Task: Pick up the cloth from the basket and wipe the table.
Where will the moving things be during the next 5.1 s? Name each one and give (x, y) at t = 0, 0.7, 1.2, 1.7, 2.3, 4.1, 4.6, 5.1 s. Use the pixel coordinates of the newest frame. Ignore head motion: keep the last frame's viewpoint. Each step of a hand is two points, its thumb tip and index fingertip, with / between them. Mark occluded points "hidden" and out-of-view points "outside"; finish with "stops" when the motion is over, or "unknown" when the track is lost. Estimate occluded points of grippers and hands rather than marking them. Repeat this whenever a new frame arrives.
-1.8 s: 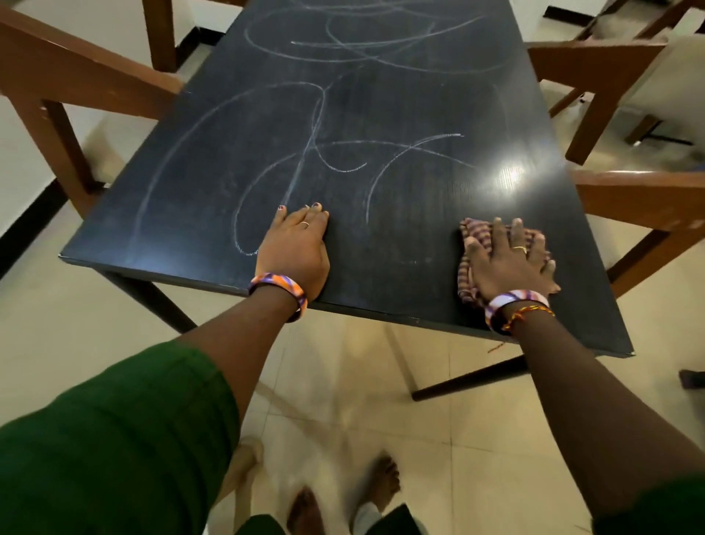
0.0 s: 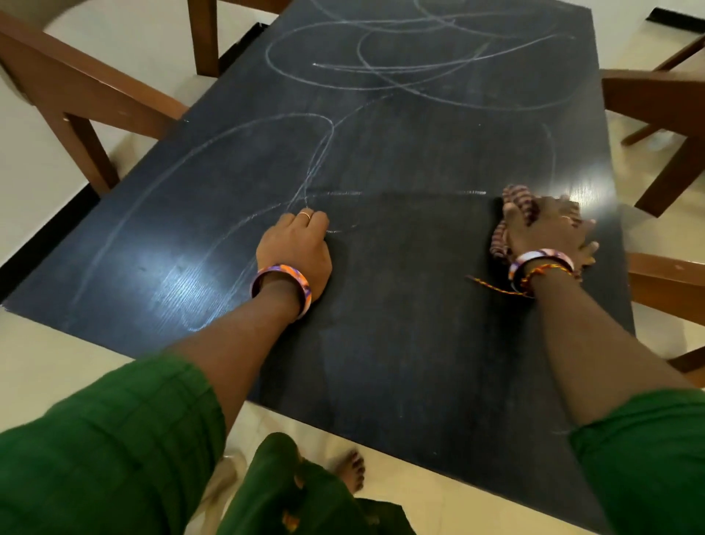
red checked cloth: (534, 224) (579, 231) (494, 236) (408, 241) (381, 219) hidden hidden (272, 118)
right hand: (501, 207)/(532, 201) (537, 205)/(540, 201) unknown

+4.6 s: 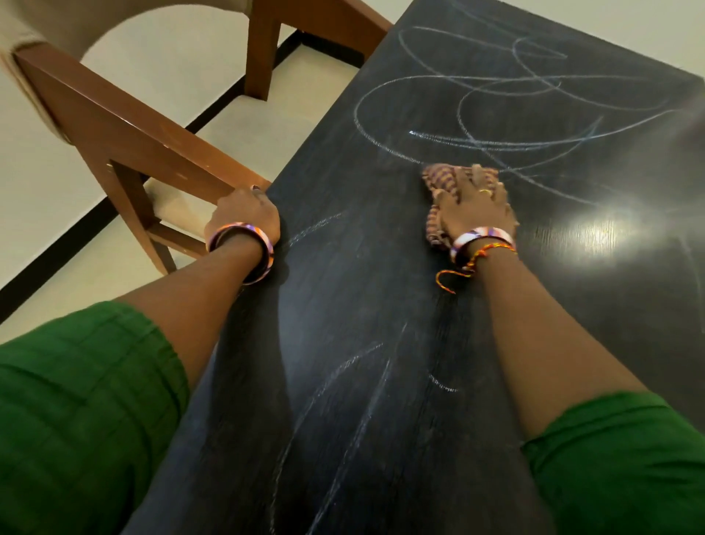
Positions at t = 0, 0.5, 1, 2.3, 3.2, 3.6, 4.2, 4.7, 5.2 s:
red checked cloth: hidden (363, 199) (479, 204) (359, 141) (339, 138) (317, 196) (179, 377) (177, 400) (226, 288)

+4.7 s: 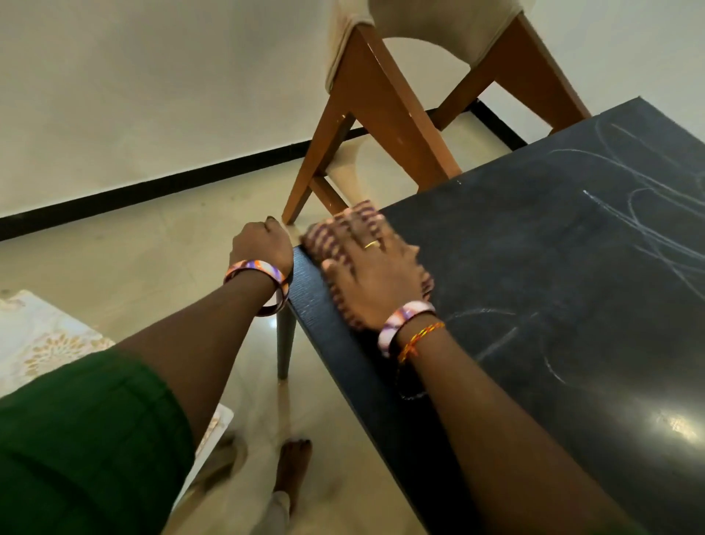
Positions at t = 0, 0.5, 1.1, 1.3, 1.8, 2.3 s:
red checked cloth: (363, 263) (418, 216) (384, 384) (451, 485) (483, 477) (491, 403)
left hand: (266, 215)/(271, 240) (249, 219)/(266, 244) (299, 327)/(289, 338) (362, 366)/(345, 332) (360, 400)/(344, 374) (383, 416)/(364, 384)
right hand: (333, 249)/(335, 216) (382, 203)/(391, 186) (350, 414)/(339, 346) outside/(402, 455) (449, 466)/(467, 398) (443, 400)/(453, 348)

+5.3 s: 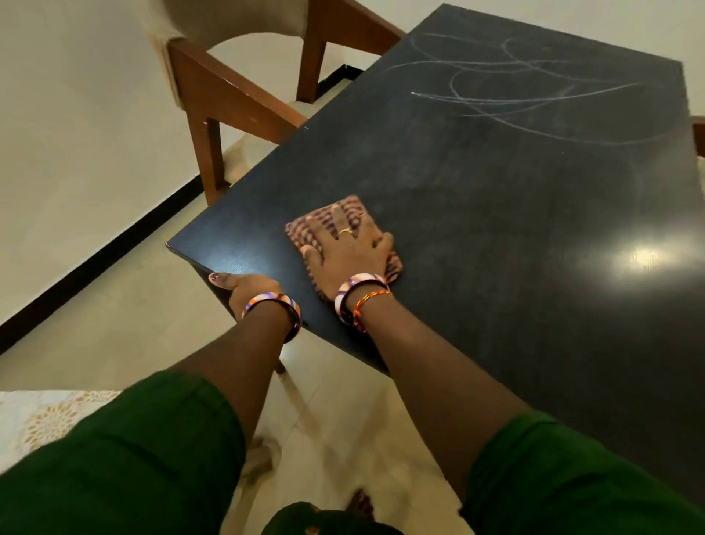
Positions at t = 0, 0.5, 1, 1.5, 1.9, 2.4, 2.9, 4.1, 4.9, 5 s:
red checked cloth: hidden (559, 341) (690, 476) (687, 358) (678, 291) (658, 201) outside outside outside outside

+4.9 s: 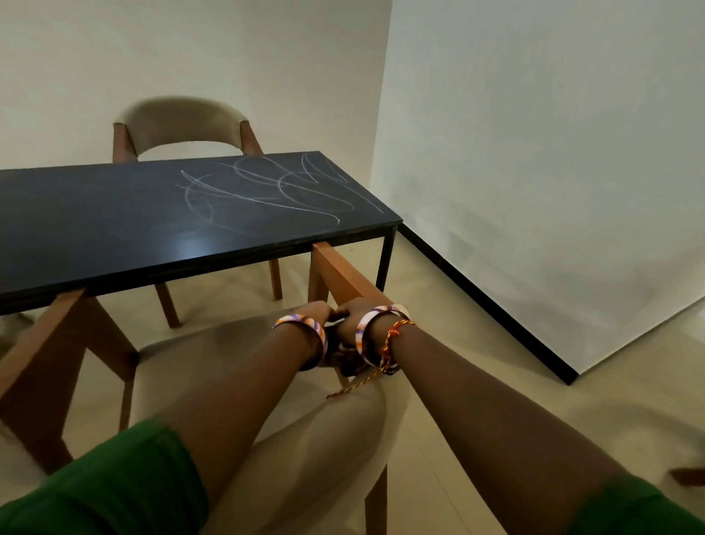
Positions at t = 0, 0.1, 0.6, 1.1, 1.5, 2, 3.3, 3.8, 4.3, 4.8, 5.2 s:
red checked cloth: (346, 344) (356, 323) (455, 226) (479, 191) (433, 205) (374, 205) (348, 180) (356, 192) (365, 213) (355, 212) (353, 220)
left hand: (325, 313)/(328, 308) (346, 283)/(349, 283) (453, 206)/(440, 213) (473, 178)/(459, 179) (423, 194)/(410, 199) (354, 198)/(339, 205) (361, 226)/(359, 245) (358, 229)/(354, 248) (359, 230)/(350, 242) (356, 229)/(347, 242) (357, 238)/(358, 232)
right hand: (329, 331)/(331, 327) (344, 295)/(350, 294) (456, 202)/(467, 203) (485, 174)/(479, 177) (436, 187)/(429, 188) (369, 192)/(357, 182) (347, 183)/(331, 178) (355, 193)/(338, 189) (365, 213)/(349, 210) (358, 217)/(338, 212) (356, 225)/(334, 223)

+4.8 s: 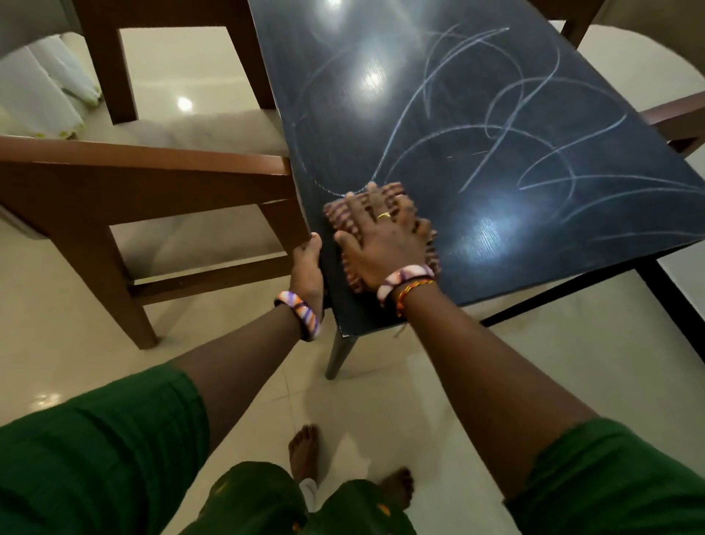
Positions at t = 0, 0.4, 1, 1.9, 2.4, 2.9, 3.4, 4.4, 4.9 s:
red checked cloth: (379, 237) (348, 228) (342, 252) (629, 255) (626, 250) (550, 243) (516, 238) (600, 177) (480, 175)
left hand: (317, 230)/(331, 240) (323, 249)/(346, 255) (323, 256)/(346, 254) (476, 247)/(449, 224) (477, 249)/(450, 231) (476, 250)/(447, 230) (485, 250)/(448, 229) (438, 227)/(430, 224) (352, 195)/(336, 176)
right hand: (342, 229)/(353, 188) (309, 219)/(317, 179) (304, 249)/(303, 205) (600, 276)/(591, 224) (609, 259)/(591, 214) (543, 228)/(547, 191) (492, 242)/(483, 206) (586, 184)/(580, 177) (479, 168)/(468, 143)

